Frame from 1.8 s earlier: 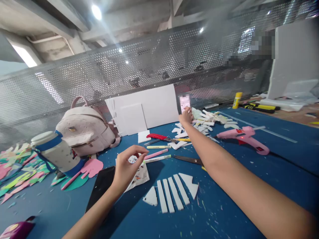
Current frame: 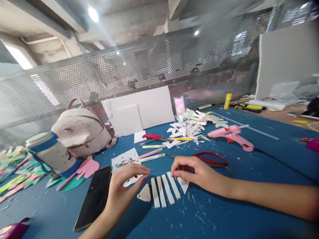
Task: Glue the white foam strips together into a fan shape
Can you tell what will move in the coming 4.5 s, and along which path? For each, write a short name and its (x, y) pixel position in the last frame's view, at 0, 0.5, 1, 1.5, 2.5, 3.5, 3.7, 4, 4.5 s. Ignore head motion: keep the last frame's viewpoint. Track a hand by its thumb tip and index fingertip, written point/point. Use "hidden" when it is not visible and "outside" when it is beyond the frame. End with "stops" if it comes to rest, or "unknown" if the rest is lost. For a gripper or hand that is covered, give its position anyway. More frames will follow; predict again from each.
left hand: (147, 173)/(150, 176) (140, 172)/(144, 174) (140, 172)/(143, 175) (138, 171)/(141, 174) (134, 168)/(134, 169) (148, 179)/(152, 182) (145, 177)/(149, 175) (149, 181)/(147, 158) (150, 181)/(144, 179)
right hand: (171, 173)/(173, 178) (175, 163)/(173, 166) (175, 162)/(178, 163) (175, 164)/(177, 164) (175, 161)/(178, 163) (176, 165)/(178, 167) (176, 165)/(177, 166) (176, 167)/(177, 169) (165, 160)/(167, 162)

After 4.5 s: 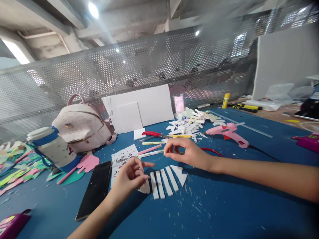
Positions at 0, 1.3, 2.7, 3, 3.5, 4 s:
left hand: (150, 173)/(144, 172) (141, 163)/(145, 170) (142, 163)/(148, 172) (142, 163)/(148, 173) (149, 168)/(146, 184) (152, 174)/(155, 183)
right hand: (165, 153)/(166, 156) (153, 123)/(152, 118) (172, 112)/(175, 110) unknown

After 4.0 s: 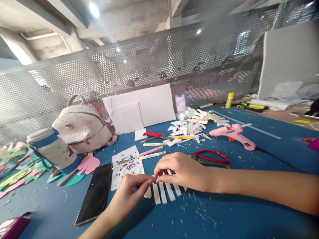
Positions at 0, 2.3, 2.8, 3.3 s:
right hand: (156, 182)/(157, 181) (179, 169)/(181, 172) (179, 168)/(179, 170) (177, 165)/(176, 167)

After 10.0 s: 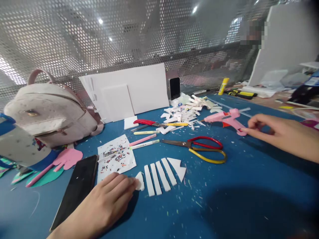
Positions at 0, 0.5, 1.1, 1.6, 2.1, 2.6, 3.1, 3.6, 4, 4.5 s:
pink hot glue gun: (228, 118) (228, 118) (233, 116) (217, 115) (224, 115) (225, 114) (226, 113) (225, 113) (224, 113) (229, 116)
left hand: (131, 194)/(140, 189) (126, 193)/(140, 186) (127, 194)/(140, 187) (125, 194)/(139, 186) (126, 195)/(140, 187) (125, 193)/(140, 185) (124, 194)/(139, 186) (125, 193)/(140, 185) (125, 188)/(139, 186) (155, 155)/(156, 154)
right hand: (241, 130)/(247, 128) (227, 122)/(231, 130) (233, 123)/(233, 126) (215, 122)/(219, 126) (226, 123)/(221, 118) unknown

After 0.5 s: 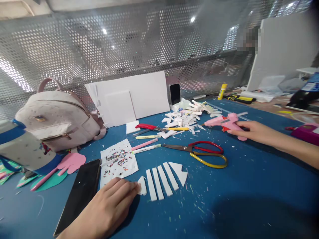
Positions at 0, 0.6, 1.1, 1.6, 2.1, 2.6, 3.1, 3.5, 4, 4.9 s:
pink hot glue gun: (228, 123) (232, 120) (217, 120) (224, 120) (225, 119) (226, 118) (225, 118) (224, 117) (227, 121) (245, 137)
left hand: (129, 197)/(143, 189) (129, 198)/(142, 191) (128, 198)/(142, 190) (129, 199)/(143, 191) (128, 196)/(142, 189) (127, 198)/(142, 190) (128, 197)/(143, 189) (128, 192)/(141, 190) (158, 159)/(159, 158) (195, 146)/(197, 145)
right hand: (227, 126)/(231, 134) (233, 127)/(233, 131) (215, 127)/(219, 130) (226, 127)/(221, 122) unknown

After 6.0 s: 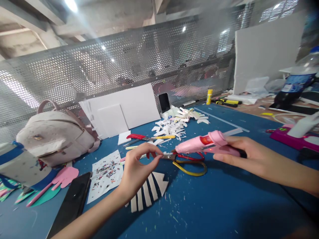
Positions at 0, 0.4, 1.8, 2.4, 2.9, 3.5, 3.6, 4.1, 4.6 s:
pink hot glue gun: (210, 143) (206, 142) (229, 112) (204, 117) (198, 122) (200, 133) (206, 130) (214, 134) (199, 138)
left hand: (160, 154)/(163, 155) (157, 148)/(157, 148) (164, 125)/(162, 125) (113, 181)/(116, 184) (128, 186)/(131, 188) (121, 184)/(124, 185) (122, 183)/(123, 184) (119, 180)/(124, 182) (123, 176)/(124, 181)
right hand: (213, 157)/(205, 152) (209, 153)/(202, 149) (224, 118)/(222, 121) (198, 126)/(208, 135) (191, 130)/(202, 141) (198, 142)/(200, 138) (204, 140)/(207, 138) (213, 143)/(214, 140) (197, 174)/(187, 163)

